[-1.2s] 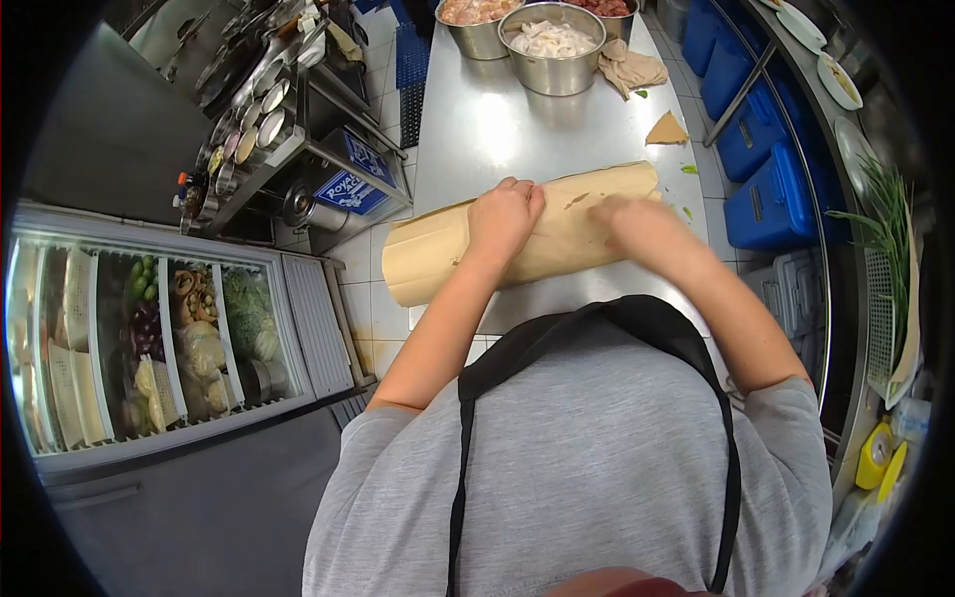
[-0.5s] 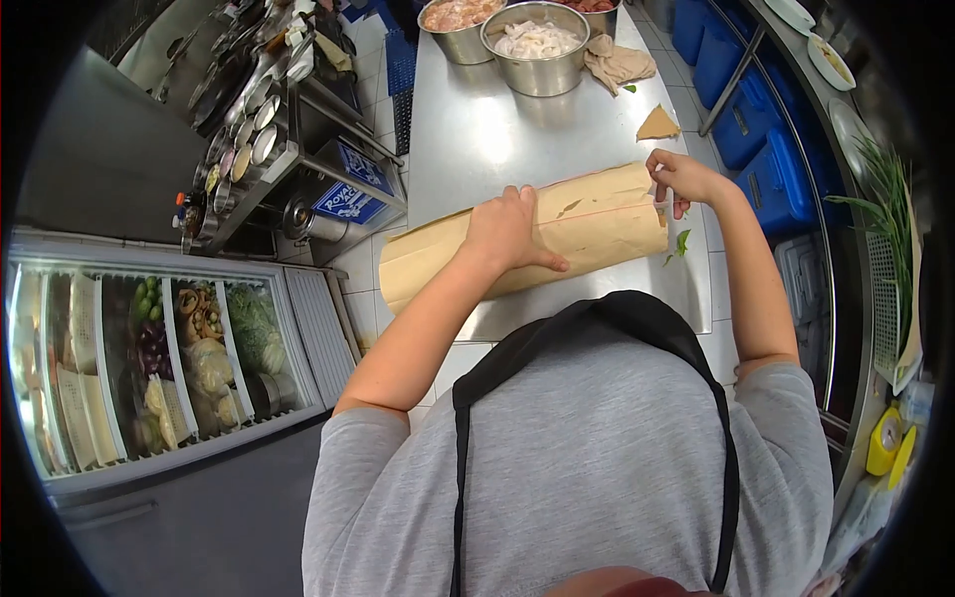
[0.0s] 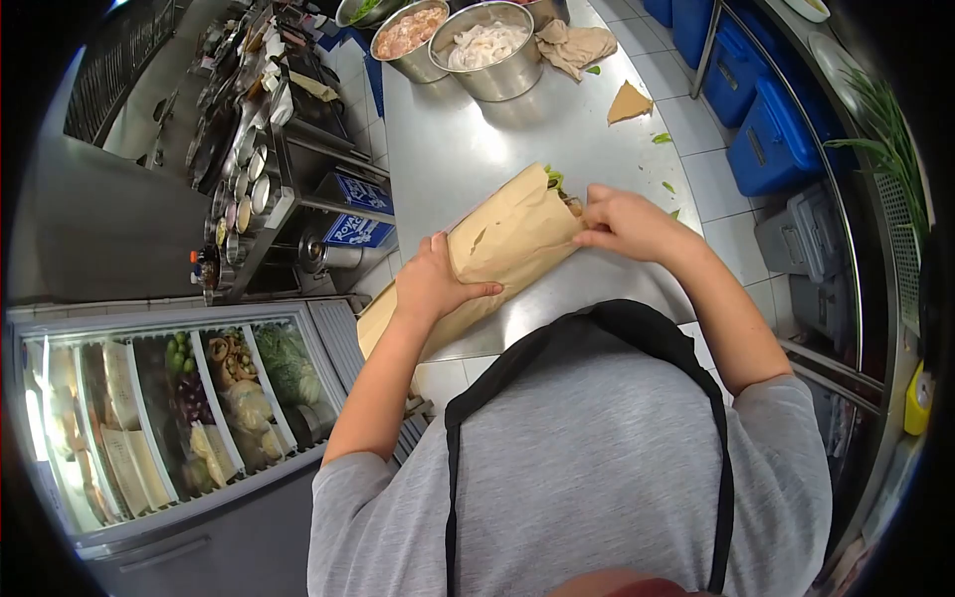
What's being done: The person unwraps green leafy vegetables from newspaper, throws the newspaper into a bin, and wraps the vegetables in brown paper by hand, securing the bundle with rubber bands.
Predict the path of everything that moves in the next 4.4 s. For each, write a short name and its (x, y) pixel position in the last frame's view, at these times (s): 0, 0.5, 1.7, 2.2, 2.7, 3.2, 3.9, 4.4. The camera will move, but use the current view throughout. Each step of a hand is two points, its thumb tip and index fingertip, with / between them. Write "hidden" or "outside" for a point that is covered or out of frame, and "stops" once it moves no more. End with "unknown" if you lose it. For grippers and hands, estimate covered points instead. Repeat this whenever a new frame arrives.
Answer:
brown paper-wrapped bundle of greens: (477, 260) (482, 260) (474, 240) (468, 250) (486, 270) (440, 247) (447, 234) (451, 244)
red rubber band: hidden hidden (474, 222) (462, 223) (472, 286) (442, 226) stops
torn brown paper scrap: (628, 104) (628, 104) (628, 104) (628, 104) (628, 104) (628, 104) (597, 68) hidden
small green leaf scrap: (661, 139) (661, 139) (661, 139) (661, 139) (661, 139) (661, 139) (661, 139) (615, 142)
left hand: (499, 294)/(440, 239) (500, 295)/(448, 237) (467, 253)/(442, 215) (445, 262)/(460, 243) (442, 303)/(460, 263) (419, 228)/(416, 213) (519, 265)/(506, 219) (541, 301)/(527, 269)
right hand: (582, 240)/(603, 234) (572, 175)/(564, 178) (575, 258)/(571, 256) (503, 238)/(515, 223) (542, 266)/(542, 253) (496, 258)/(480, 230) (601, 68)/(601, 60) (634, 141)/(638, 139)

